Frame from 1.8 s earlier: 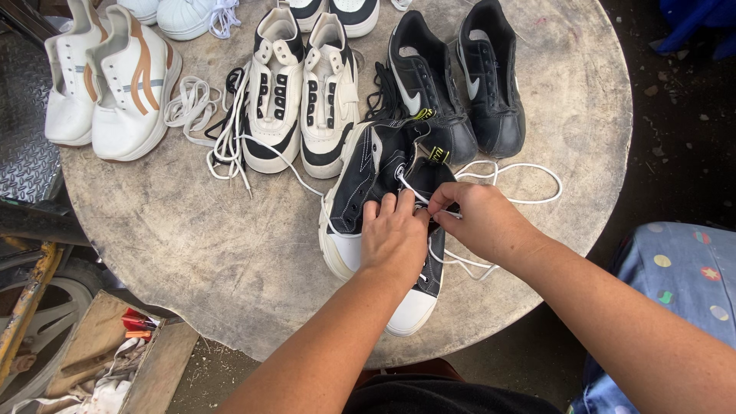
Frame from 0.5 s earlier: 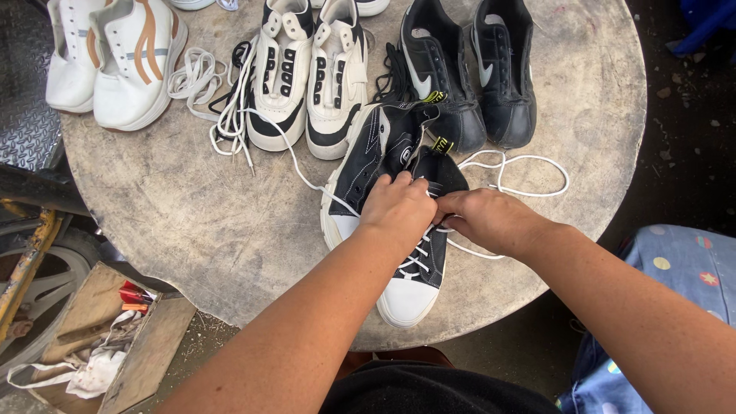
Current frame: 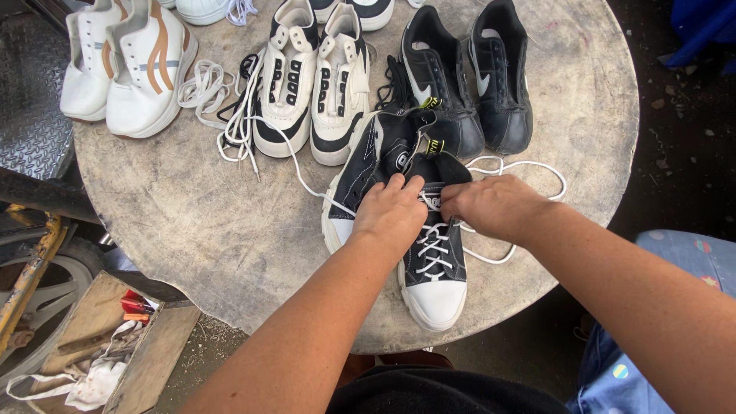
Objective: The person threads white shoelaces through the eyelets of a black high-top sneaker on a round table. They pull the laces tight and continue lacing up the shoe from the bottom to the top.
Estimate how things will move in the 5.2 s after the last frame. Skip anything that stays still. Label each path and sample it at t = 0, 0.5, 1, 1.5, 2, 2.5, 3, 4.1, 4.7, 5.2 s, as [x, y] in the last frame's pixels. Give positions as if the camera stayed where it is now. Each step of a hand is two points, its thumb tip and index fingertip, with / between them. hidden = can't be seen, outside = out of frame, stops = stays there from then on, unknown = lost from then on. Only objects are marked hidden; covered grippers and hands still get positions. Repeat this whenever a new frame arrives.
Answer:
black high-top sneaker with white toe cap: [436, 236] [442, 235] [447, 230] [450, 236] [455, 232] [459, 236] [458, 240] [443, 237] [446, 237] [449, 235]
white shoelace: [434, 233] [440, 235] [453, 226] [456, 230] [461, 225] [466, 221] [459, 231] [444, 230] [446, 254] [446, 230]
left hand: [405, 218]/[407, 218] [404, 224]/[417, 226] [427, 231]/[411, 217] [421, 223]/[407, 235] [422, 211]/[423, 201] [445, 229]/[444, 218] [439, 221]/[441, 217] [323, 68]/[315, 84] [444, 218]/[459, 198] [418, 222]/[427, 203]
right hand: [464, 214]/[448, 220] [466, 219]/[460, 215] [481, 111]/[471, 117] unknown

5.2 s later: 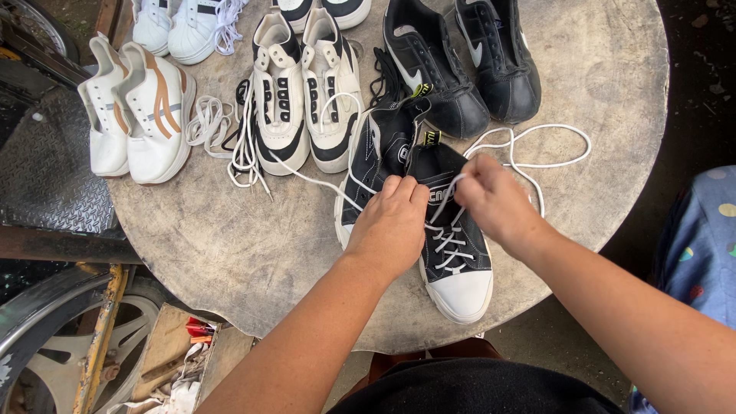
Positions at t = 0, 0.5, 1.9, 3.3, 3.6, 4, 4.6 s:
white shoelace: [445, 225] [452, 221] [445, 231] [435, 244] [433, 252] [442, 234] [438, 249]
left hand: [415, 222]/[421, 201] [395, 220]/[419, 188] [429, 202]/[403, 214] [410, 222]/[417, 226] stops
right hand: [456, 180]/[459, 184] [564, 62]/[572, 36] [430, 191]/[423, 201] [421, 229]/[421, 223] [425, 240]/[423, 234] [433, 216]/[430, 206] [433, 233]/[434, 229]

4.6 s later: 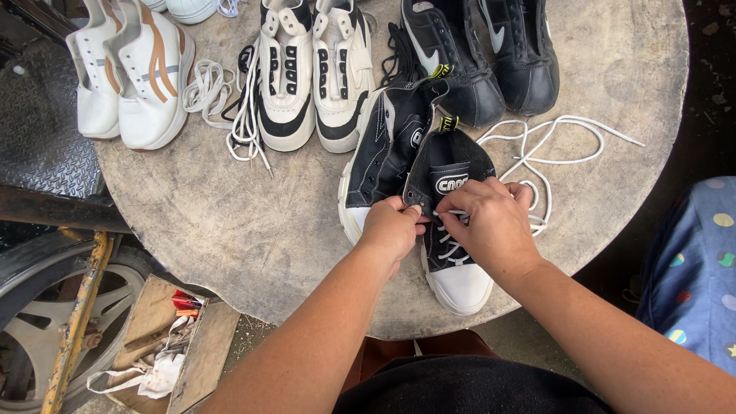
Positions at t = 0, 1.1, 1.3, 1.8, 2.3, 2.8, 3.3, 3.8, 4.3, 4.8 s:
white shoelace: [449, 236] [449, 230] [448, 230] [445, 233] [445, 233] [436, 221] [421, 210] [447, 251] [438, 235] [459, 216]
left hand: [418, 207]/[427, 209] [428, 216]/[426, 216] [431, 215]/[427, 215] [427, 217]/[427, 220] [432, 217]/[425, 224] [420, 220]/[403, 221] [135, 42]/[133, 42] [430, 228]/[426, 226] [417, 216]/[413, 216] [437, 238]/[446, 224]
right hand: [444, 218]/[446, 215] [444, 216]/[438, 211] [442, 213]/[447, 208] [439, 214]/[451, 213] [440, 214]/[450, 214] [433, 220]/[445, 208] [436, 221]/[448, 200] [439, 221]/[452, 215] [446, 219]/[462, 178] [464, 214]/[484, 227]

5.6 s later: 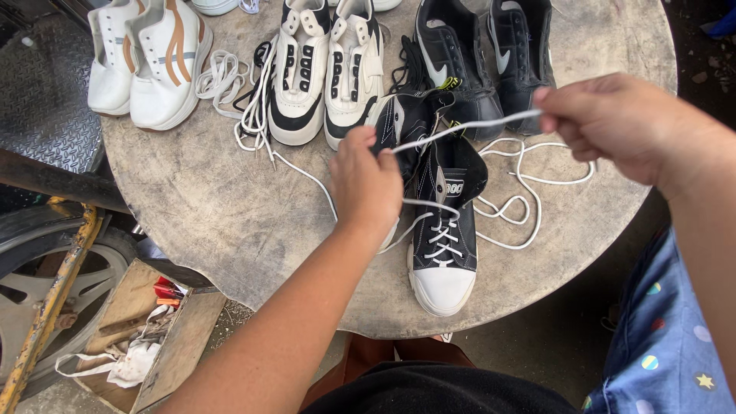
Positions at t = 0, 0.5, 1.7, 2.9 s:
black high-top sneaker with white toe cap: [444, 224] [444, 224] [464, 209] [480, 212]
white shoelace: [443, 210] [447, 231] [456, 222] [471, 223]
left hand: [390, 136]/[386, 132] [463, 170]/[461, 174] [455, 198]/[453, 198] [464, 205]/[465, 207]
right hand: [536, 96]/[549, 136] [485, 152]/[484, 163] [466, 201]/[485, 177] [480, 203]/[482, 210]

